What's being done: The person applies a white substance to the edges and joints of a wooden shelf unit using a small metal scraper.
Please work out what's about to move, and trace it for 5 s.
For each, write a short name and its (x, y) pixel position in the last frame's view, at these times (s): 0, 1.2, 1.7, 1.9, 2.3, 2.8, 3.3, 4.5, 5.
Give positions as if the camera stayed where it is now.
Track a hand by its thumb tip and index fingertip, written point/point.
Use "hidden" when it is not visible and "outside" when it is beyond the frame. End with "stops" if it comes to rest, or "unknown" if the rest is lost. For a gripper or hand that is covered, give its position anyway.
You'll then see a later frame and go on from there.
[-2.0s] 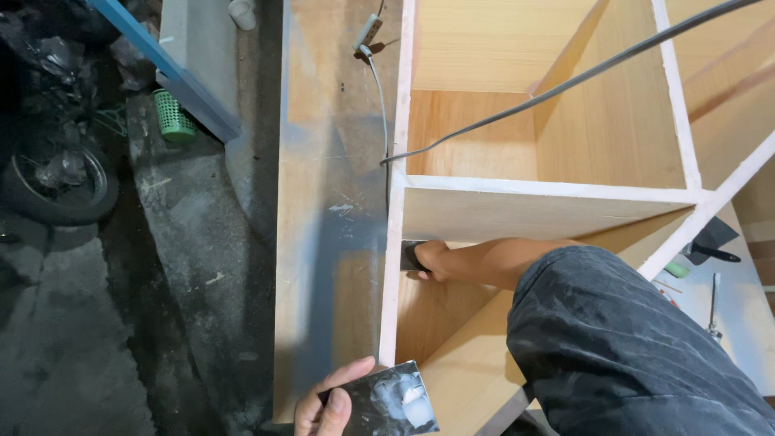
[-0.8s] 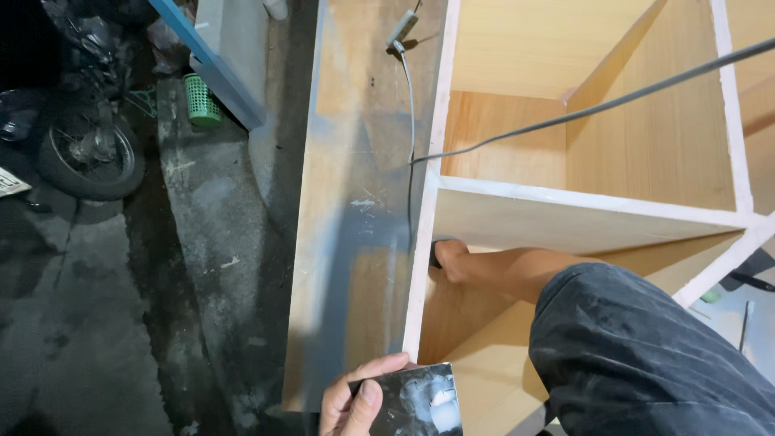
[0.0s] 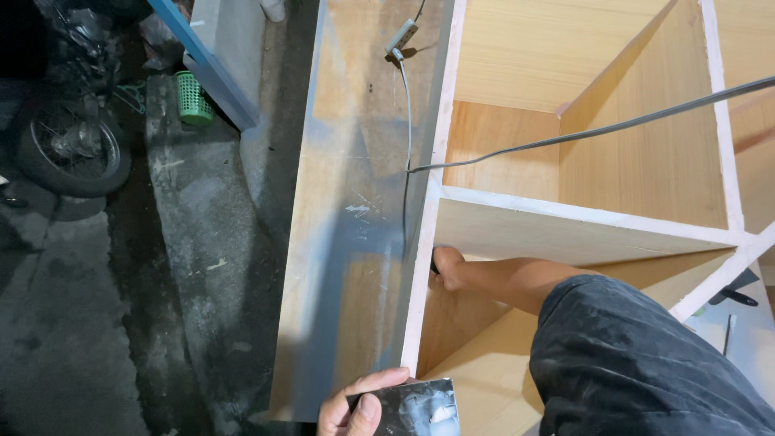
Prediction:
dark metal scraper plate smeared with white putty: (407, 412) (387, 397) (328, 364) (336, 364) (329, 368) (341, 358) (333, 364) (345, 336) (349, 335)
small gray metal scraper: (435, 262) (442, 254) (457, 268) (443, 269) (439, 273) (435, 267) (438, 264) (430, 306) (419, 298)
left hand: (374, 397)/(404, 377) (346, 377)/(373, 355) (277, 362)/(309, 326) (285, 360)/(312, 326) (282, 361)/(310, 337) (298, 353)/(320, 329) (291, 357)/(317, 334) (311, 361)/(324, 312) (323, 359)/(336, 312)
right hand: (440, 264)/(433, 265) (453, 256)/(441, 256) (466, 260)/(464, 265) (445, 258)/(443, 264) (431, 260)/(437, 268) (435, 262)/(436, 266) (440, 261)/(436, 264) (429, 291)/(426, 287) (425, 282)/(423, 277)

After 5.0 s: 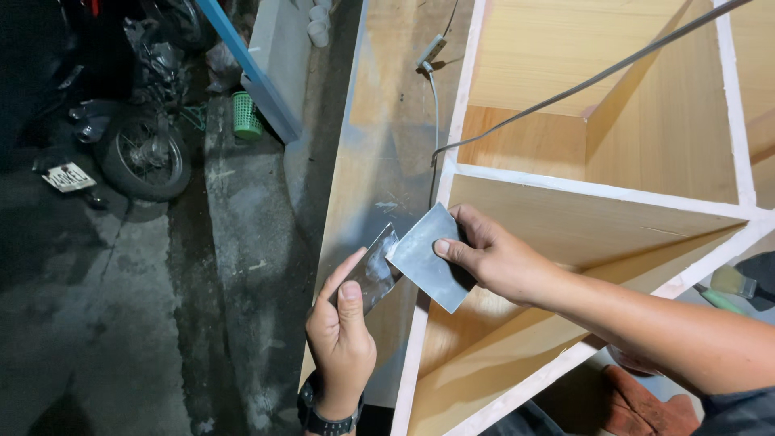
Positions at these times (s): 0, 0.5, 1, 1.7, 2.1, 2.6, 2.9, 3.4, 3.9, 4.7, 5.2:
dark metal scraper plate smeared with white putty: (371, 271) (368, 288) (363, 293) (392, 324) (395, 324) (399, 326) (400, 324) stops
small gray metal scraper: (434, 257) (464, 215) (496, 269) (465, 265) (463, 261) (460, 264) (464, 267) (467, 272) (462, 269) (462, 268) (461, 262)
left hand: (349, 286)/(360, 254) (339, 298)/(352, 271) (330, 301)/(345, 276) (357, 337)/(369, 315) (360, 336)/(374, 317) (362, 336)/(376, 317) (363, 335)/(378, 315) (365, 333)/(381, 314) (364, 335)/(378, 316) (360, 322)/(382, 304) (363, 328)/(378, 311)
right hand: (439, 242)/(438, 239) (473, 204)/(477, 200) (499, 264)/(504, 270) (472, 263)/(465, 266) (466, 257)/(461, 264) (461, 258)/(456, 259) (456, 258)/(451, 255) (467, 267)/(455, 259) (450, 249)/(446, 251) (454, 247)/(451, 250) (460, 252)/(450, 252)

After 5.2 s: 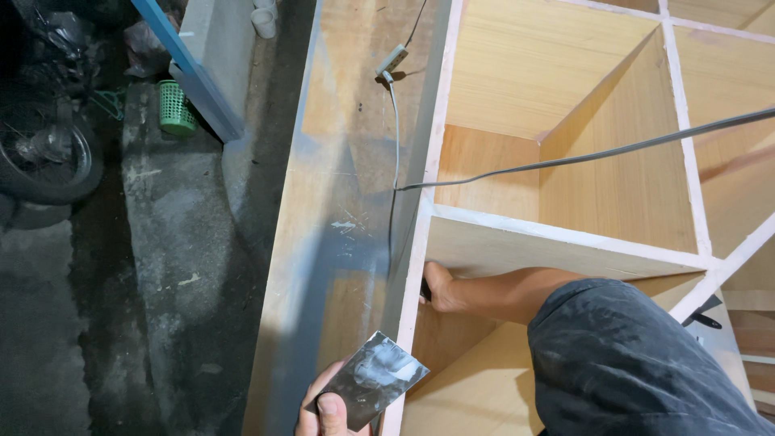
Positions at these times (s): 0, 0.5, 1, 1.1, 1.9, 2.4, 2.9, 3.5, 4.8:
right hand: (424, 279)/(414, 280) (428, 276)/(418, 277) (433, 272)/(428, 271) (433, 273)/(428, 271) (414, 276)/(414, 282) (418, 278)/(419, 280) (421, 282)/(423, 283) (429, 283)/(428, 284) (435, 277)/(425, 268)

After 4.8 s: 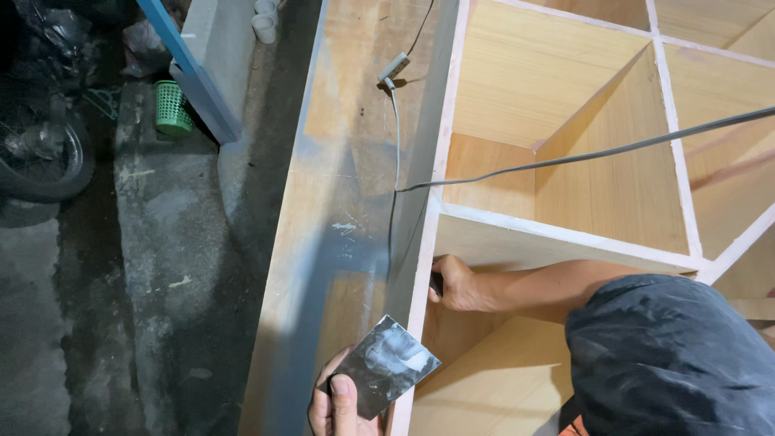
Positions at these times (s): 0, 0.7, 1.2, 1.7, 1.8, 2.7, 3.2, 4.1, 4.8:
small gray metal scraper: (436, 283) (432, 301) (420, 289) (421, 293) (422, 295) (425, 296) (423, 294) (428, 289) (434, 282)
left hand: (342, 380)/(353, 353) (332, 383)/(345, 357) (327, 384)/(337, 357) (331, 384)/(344, 359) (332, 384)/(348, 358) (331, 385)/(351, 359) (331, 380)/(353, 360) (338, 375)/(353, 351) (338, 372)/(355, 344)
right hand: (434, 277)/(424, 269) (439, 290)/(435, 296) (417, 284)/(417, 284) (421, 279)/(412, 278) (424, 281)/(415, 281) (419, 292)/(411, 281) (419, 276)/(414, 277) (427, 273)/(425, 275) (435, 272)/(429, 270)

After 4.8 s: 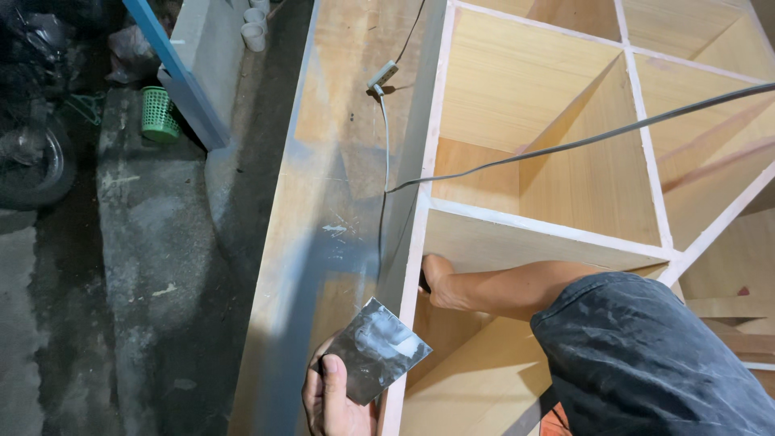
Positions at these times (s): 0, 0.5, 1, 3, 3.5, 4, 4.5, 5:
dark metal scraper plate smeared with white putty: (374, 350) (374, 349) (375, 348) (359, 359) (366, 350) (367, 346) (365, 354) (392, 351)
small gray metal scraper: (424, 281) (426, 277) (429, 272) (411, 299) (426, 285) (443, 262) (497, 291) (513, 383)
left hand: (332, 361)/(348, 335) (331, 358)/(349, 333) (332, 355)/(349, 331) (310, 369)/(331, 347) (320, 358)/(339, 336) (318, 356)/(335, 333) (324, 361)/(338, 328) (358, 341)/(375, 328)
right hand: (424, 271)/(419, 270) (430, 272)/(422, 269) (435, 268)/(429, 263) (415, 289)/(408, 286) (430, 274)/(425, 274) (459, 259)/(450, 256) (502, 286)/(499, 270) (520, 383)/(510, 373)

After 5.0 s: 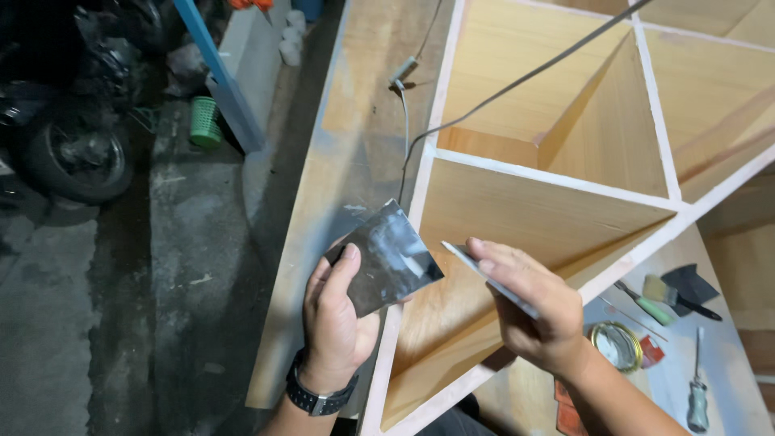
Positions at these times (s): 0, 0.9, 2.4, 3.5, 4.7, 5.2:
dark metal scraper plate smeared with white putty: (385, 258) (400, 272) (551, 401) (732, 371) (670, 361) (596, 389)
small gray metal scraper: (490, 279) (539, 244) (627, 373) outside outside outside
left hand: (355, 245)/(372, 238) (371, 248)/(385, 240) (542, 364)/(550, 360) (739, 341)/(734, 347) (662, 334)/(662, 328) (593, 362)/(590, 365)
right hand: (499, 283)/(486, 265) (545, 241)/(554, 194) (628, 366)/(595, 318) outside outside outside/(668, 412)

